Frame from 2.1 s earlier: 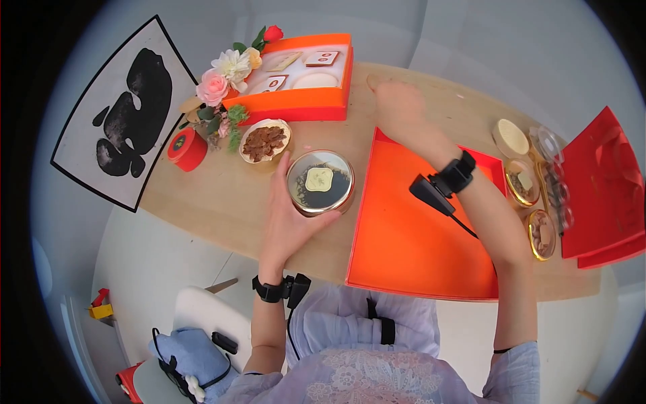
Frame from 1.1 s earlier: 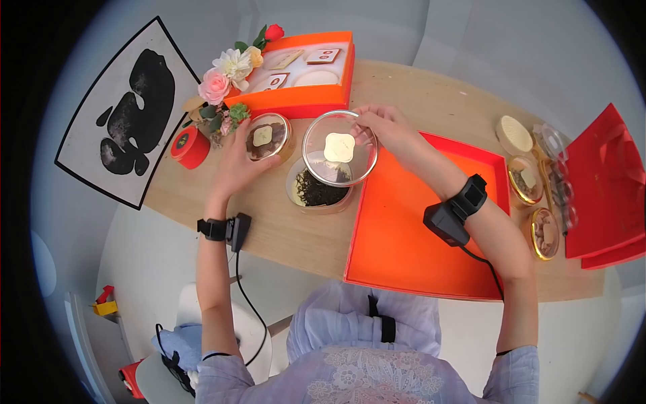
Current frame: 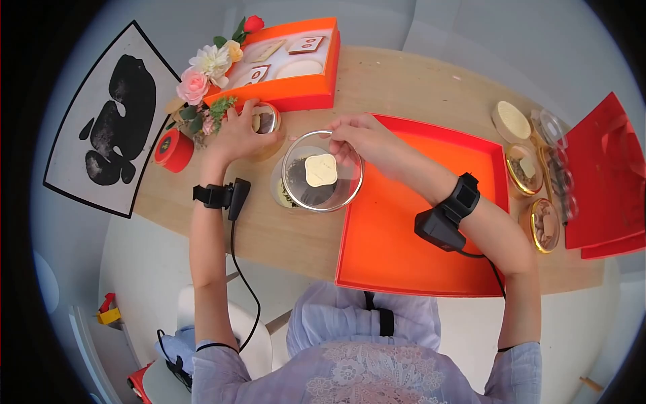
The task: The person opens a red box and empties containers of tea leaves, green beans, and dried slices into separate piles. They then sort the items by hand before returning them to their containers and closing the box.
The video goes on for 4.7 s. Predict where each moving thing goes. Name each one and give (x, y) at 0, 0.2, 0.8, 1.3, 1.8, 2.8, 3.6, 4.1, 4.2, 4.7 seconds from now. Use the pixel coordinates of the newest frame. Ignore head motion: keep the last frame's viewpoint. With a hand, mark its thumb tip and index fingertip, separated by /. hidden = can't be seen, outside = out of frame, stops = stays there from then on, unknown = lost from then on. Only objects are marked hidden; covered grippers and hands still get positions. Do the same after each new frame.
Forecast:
large clear round lid with gold label: (322, 171) (321, 167) (330, 175) (335, 172) (334, 165) (317, 176) (314, 173) (316, 175) (314, 176) (321, 171)
left hand: (278, 137)/(253, 99) (282, 139)/(257, 102) (290, 143)/(271, 102) (284, 141)/(267, 100) (286, 131)/(261, 86) (321, 213)/(329, 141) (328, 207)/(330, 144) (325, 205)/(329, 144) (319, 209)/(326, 145) (330, 201)/(333, 142)
right hand: (331, 130)/(322, 139) (329, 130)/(325, 137) (341, 135)/(333, 136) (348, 135)/(338, 137) (352, 129)/(348, 138) (356, 135)/(354, 139) (361, 140)/(356, 145) (351, 161)/(348, 165) (352, 163)/(349, 167) (358, 165)/(354, 171)

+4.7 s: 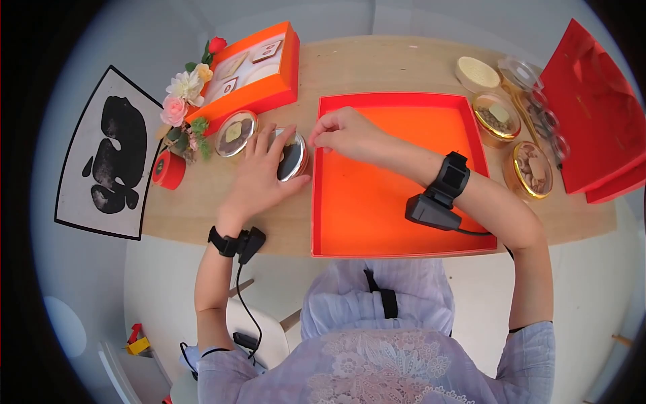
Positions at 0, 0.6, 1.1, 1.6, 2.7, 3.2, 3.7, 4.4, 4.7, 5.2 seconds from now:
small clear round lid with gold label: (235, 133) (235, 133) (235, 133) (235, 133) (248, 133) (265, 128) (204, 64) hidden hidden hidden
large clear round lid with gold label: (286, 156) (274, 156) (263, 153) (247, 59) (257, 64) stops
round container of dark tea leaves: (289, 161) (279, 163) (266, 158) (251, 67) (259, 68) stops
round container of brown pieces: (238, 138) (238, 138) (238, 138) (238, 138) (251, 136) (272, 128) (214, 65) hidden hidden hidden
left hand: (301, 181)/(292, 128) (257, 168)/(251, 173) (239, 155)/(238, 139) (236, 53)/(241, 63) (254, 136)/(234, 127) (288, 158)/(261, 112) (217, 61)/(206, 65) (217, 87)/(209, 76) (220, 80)/(213, 72) (270, 51)/(252, 42)
right hand: (315, 142)/(314, 148) (288, 142)/(307, 130) (275, 136)/(302, 137) (351, 127)/(358, 125) (479, 100)/(473, 103) (478, 106)/(471, 108) (482, 105)/(474, 106) (524, 95)/(517, 96) (521, 142)/(540, 121) (538, 169)/(542, 166)

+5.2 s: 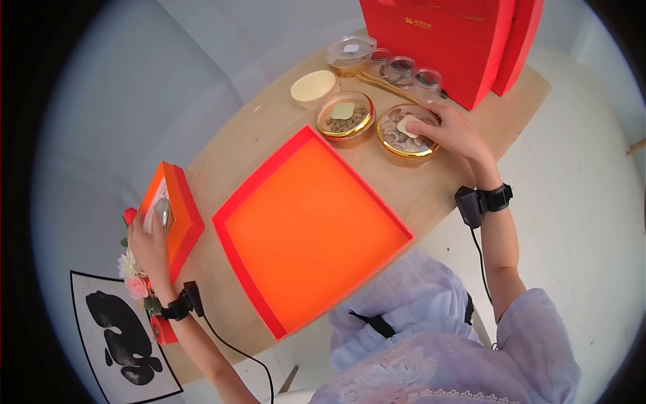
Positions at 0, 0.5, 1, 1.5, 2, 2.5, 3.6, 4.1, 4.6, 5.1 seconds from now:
gold-rimmed container of dried slices: (409, 133) (407, 136) (395, 115) (134, 187) (159, 193) stops
gold-rimmed container of green beans: (345, 118) (345, 118) (345, 118) (345, 118) (345, 118) (345, 114) (137, 217) (142, 218) (149, 222) (125, 242)
left hand: (154, 213)/(142, 212) (405, 165)/(370, 128) (389, 131)/(354, 84) (121, 185)/(118, 191) (149, 201)/(142, 205) (324, 108)/(299, 131) (124, 212)/(125, 228) (131, 220)/(135, 221) (140, 218)/(133, 225) (183, 220)/(175, 212)
right hand: (409, 124)/(419, 113) (412, 124)/(426, 125) (420, 86)/(408, 81) (368, 91)/(367, 91) (362, 102)/(368, 97) (358, 107)/(376, 107) (360, 103)/(358, 109) (365, 100)/(364, 106) (361, 104)/(360, 110) (337, 166)/(343, 160)

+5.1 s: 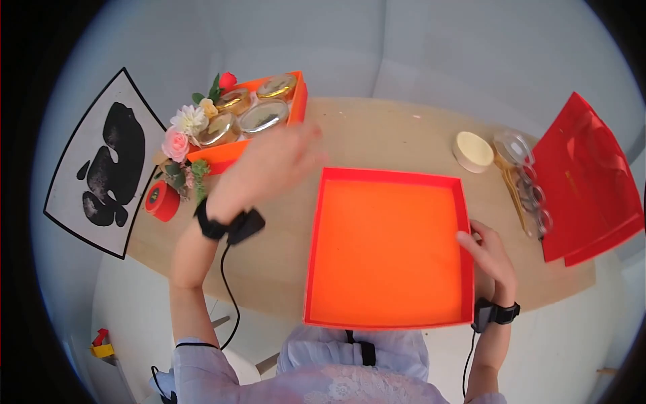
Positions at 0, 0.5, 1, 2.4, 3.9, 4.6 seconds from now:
red box lid with orange interior: (391, 247) (390, 237) (386, 150) (323, 145) (267, 102) (339, 129)
left hand: (321, 157)/(312, 139) (319, 221)/(314, 197) (271, 144)/(265, 107) (220, 178)/(228, 148) (197, 151)/(232, 149) (255, 158)/(236, 111)
right hand: (462, 235)/(462, 231) (470, 225)/(469, 197) (467, 200)/(483, 164) (426, 176)/(400, 164) (313, 85)/(308, 88) (417, 104)/(330, 35)

